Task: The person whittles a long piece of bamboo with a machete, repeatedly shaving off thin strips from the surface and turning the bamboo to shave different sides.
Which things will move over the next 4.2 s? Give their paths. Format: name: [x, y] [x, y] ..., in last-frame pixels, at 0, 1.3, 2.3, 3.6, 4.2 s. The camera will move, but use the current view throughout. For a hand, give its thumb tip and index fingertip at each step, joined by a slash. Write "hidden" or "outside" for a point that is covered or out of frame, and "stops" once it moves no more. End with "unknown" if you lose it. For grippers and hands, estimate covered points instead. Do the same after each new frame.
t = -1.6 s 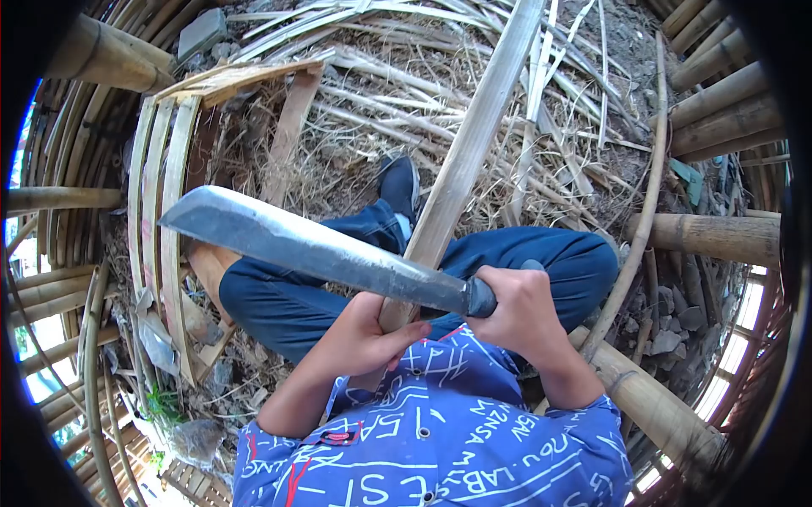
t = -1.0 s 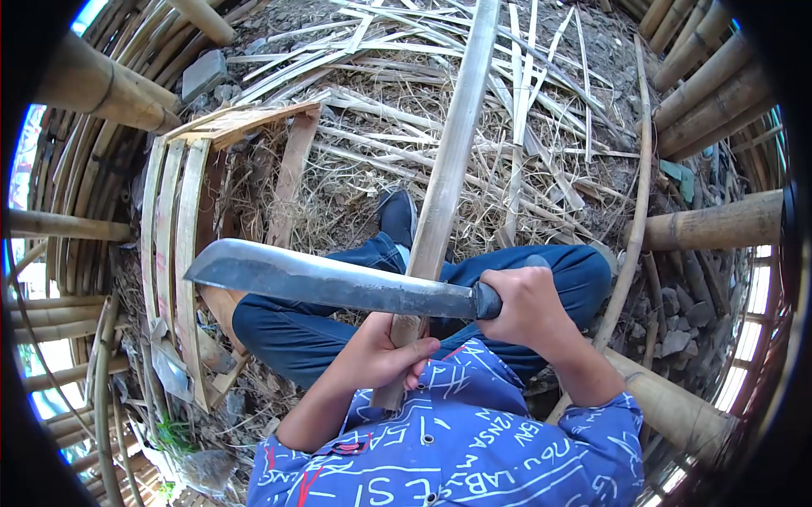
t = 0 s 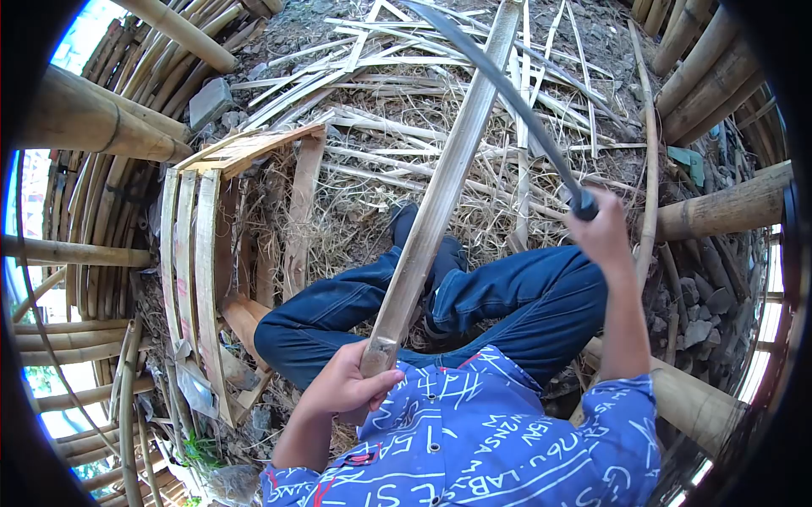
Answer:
machete with dark handle: [514, 101] [466, 155] [456, 132] [377, 254] [409, 189]
long split bamboo slat: [447, 184] [447, 189] [432, 186] [470, 144] [478, 137]
right hand: [570, 205]/[577, 205] [442, 265]/[459, 268] [427, 255]/[442, 258] [481, 282]/[489, 269] [514, 237]/[521, 223]

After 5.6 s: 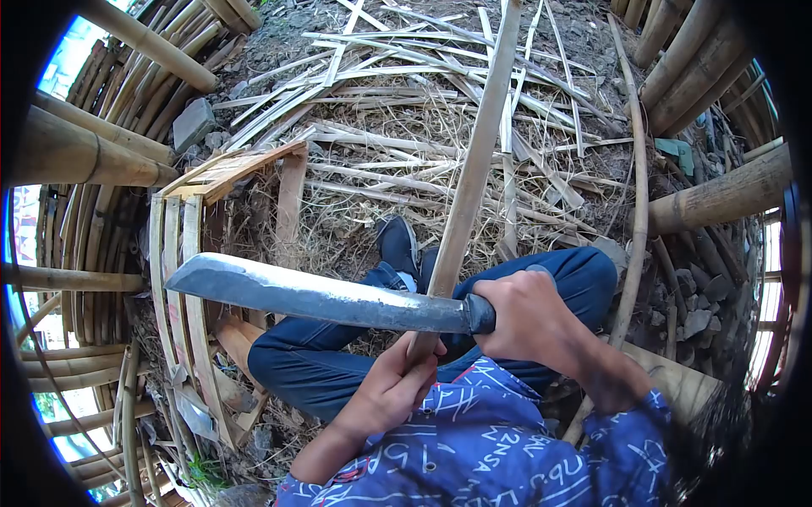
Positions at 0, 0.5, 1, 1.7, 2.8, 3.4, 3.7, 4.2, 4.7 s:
machete with dark handle: [355, 303] [405, 194] [458, 123] [536, 91] [364, 297] [383, 260] [388, 243] [483, 124] [368, 283]
long split bamboo slat: [475, 177] [477, 184] [466, 201] [486, 207] [453, 189] [454, 202] [447, 208] [486, 222] [484, 212]
left hand: [437, 353]/[443, 349] [430, 377]/[436, 370] [389, 400]/[395, 390] [351, 429]/[357, 412] [410, 350]/[407, 345] [407, 365]/[404, 348] [400, 366]/[397, 357] [367, 414]/[369, 396] [411, 375]/[416, 360]
right hand: [477, 321]/[485, 305] [515, 248]/[520, 233] [549, 192]/[552, 181] [594, 165]/[598, 159] [463, 320]/[467, 307] [486, 282]/[492, 271] [487, 269]/[491, 258] [557, 186]/[558, 179] [478, 326]/[481, 312]

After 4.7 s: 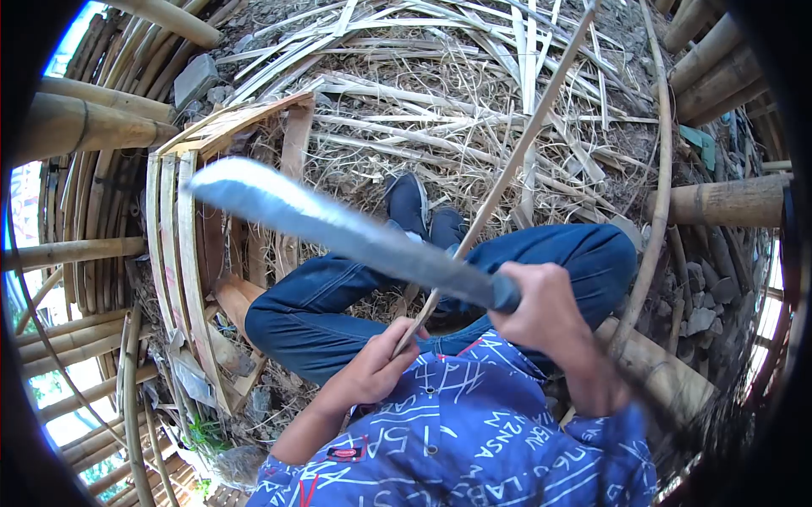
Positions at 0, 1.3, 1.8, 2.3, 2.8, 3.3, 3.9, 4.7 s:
machete with dark handle: [374, 246] [445, 161] [470, 118] [595, 66] [367, 252] [362, 288] [376, 279] [415, 185]
long split bamboo slat: [507, 175] [492, 193] [486, 186] [526, 213] [459, 161] [492, 170] [498, 173] [476, 170]
left hand: [417, 349]/[422, 333] [407, 367]/[411, 352] [370, 392]/[372, 375] [351, 420]/[356, 407] [395, 342]/[404, 325] [424, 343]/[436, 320] [429, 349]/[439, 324] [384, 394]/[389, 375]
right hand: [494, 301]/[498, 286] [550, 220]/[554, 209] [574, 180]/[578, 163] [639, 136]/[643, 132] [488, 292]/[498, 280] [481, 314]/[488, 300] [500, 288]/[507, 273] [558, 214]/[566, 197]

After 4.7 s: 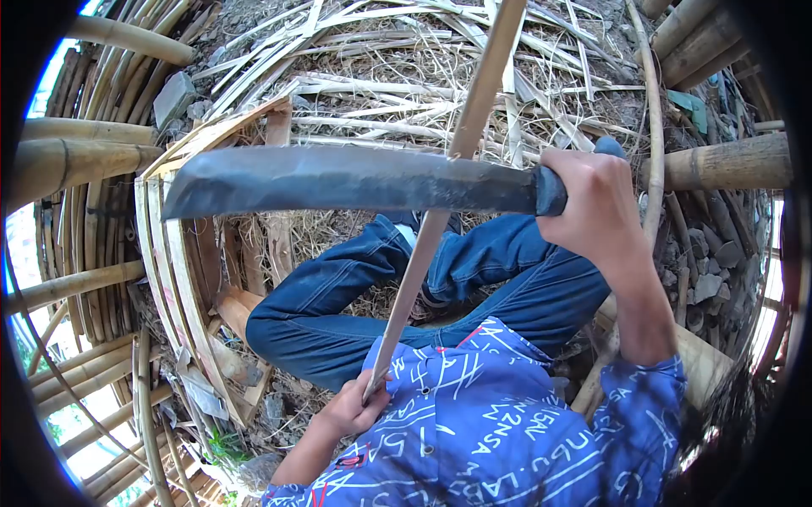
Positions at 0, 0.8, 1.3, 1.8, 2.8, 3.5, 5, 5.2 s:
machete with dark handle: [387, 179] [580, 16] [345, 299] [362, 259] [374, 206] [393, 120] [415, 56] [399, 145]
long split bamboo slat: [457, 155] [486, 175] [457, 148] [478, 161] [454, 158] [446, 179] [442, 169] [441, 184]
left hand: [386, 393]/[389, 372] [372, 403]/[374, 391] [416, 335]/[428, 333] [429, 351]/[438, 338] [391, 387]/[398, 369] [384, 406]/[391, 389] [384, 397]/[390, 378] [385, 399]/[391, 378]
right hand: [542, 192]/[548, 174] [619, 82]/[626, 78] [473, 310]/[484, 298] [491, 287]/[497, 273] [522, 208]/[534, 196] [564, 146]/[565, 126] [555, 107]/[555, 93] [549, 146]/[548, 132]

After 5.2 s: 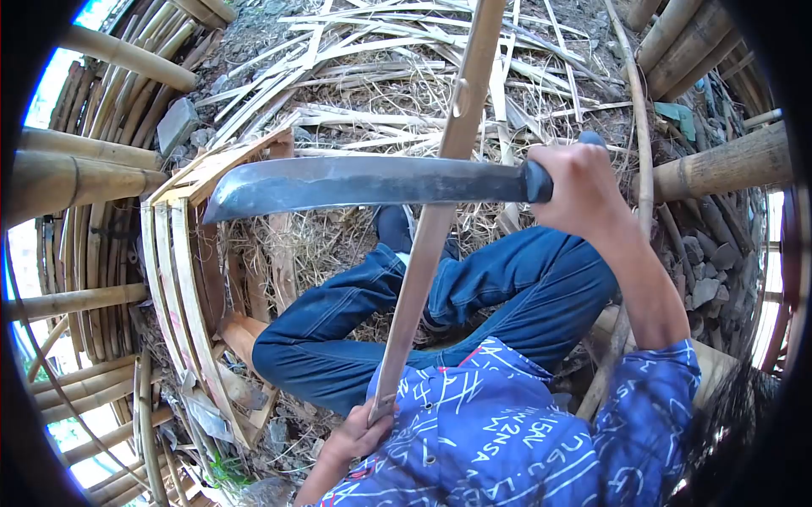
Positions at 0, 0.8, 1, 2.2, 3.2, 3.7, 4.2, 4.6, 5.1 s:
machete with dark handle: [400, 180] [416, 126] [464, 36] [354, 273] [373, 290] [377, 292] [501, 101] [363, 305] [357, 302]
long split bamboo slat: [439, 213] [442, 201] [454, 187] [403, 181] [438, 198] [430, 203] [427, 226] [403, 205] [434, 208]
left hand: [391, 418]/[396, 398] [391, 423]/[395, 411] [391, 422]/[395, 411] [425, 342]/[411, 345] [431, 364]/[416, 352] [421, 369]/[408, 363] [407, 405]/[397, 397] [415, 363]/[403, 362] [430, 373]/[415, 372]
right hand: [536, 175]/[535, 162] [558, 130]/[558, 122] [570, 103]/[572, 97] [469, 308]/[475, 298] [483, 289]/[484, 276] [482, 283]/[488, 267] [567, 178]/[571, 172] [483, 322]/[489, 308] [466, 315]/[471, 298]

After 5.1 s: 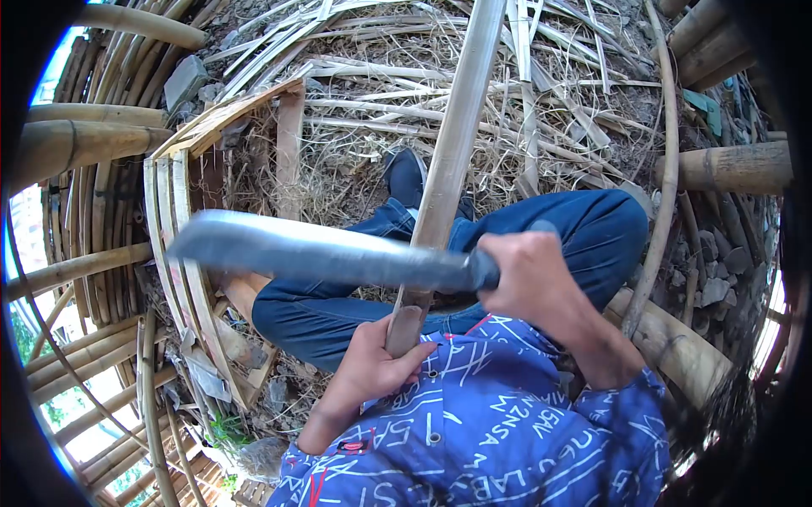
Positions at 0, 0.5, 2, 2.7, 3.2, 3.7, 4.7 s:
machete with dark handle: [362, 257] [383, 202] [392, 181] [547, 38] [386, 275] [467, 94] [379, 272]
long split bamboo slat: [452, 158] [446, 159] [450, 150] [472, 173] [474, 161] [474, 170] [476, 152]
left hand: [436, 341]/[420, 338] [427, 347]/[412, 341] [400, 374]/[386, 376] [386, 387]/[379, 373] [401, 364]/[386, 368] [408, 385]/[393, 383] [413, 338]/[398, 340]
right hand: [480, 279]/[487, 261] [515, 218]/[519, 206] [534, 193]/[544, 178] [613, 113]/[615, 104] [503, 277]/[506, 254] [591, 150]/[590, 135] [504, 271]/[508, 251]

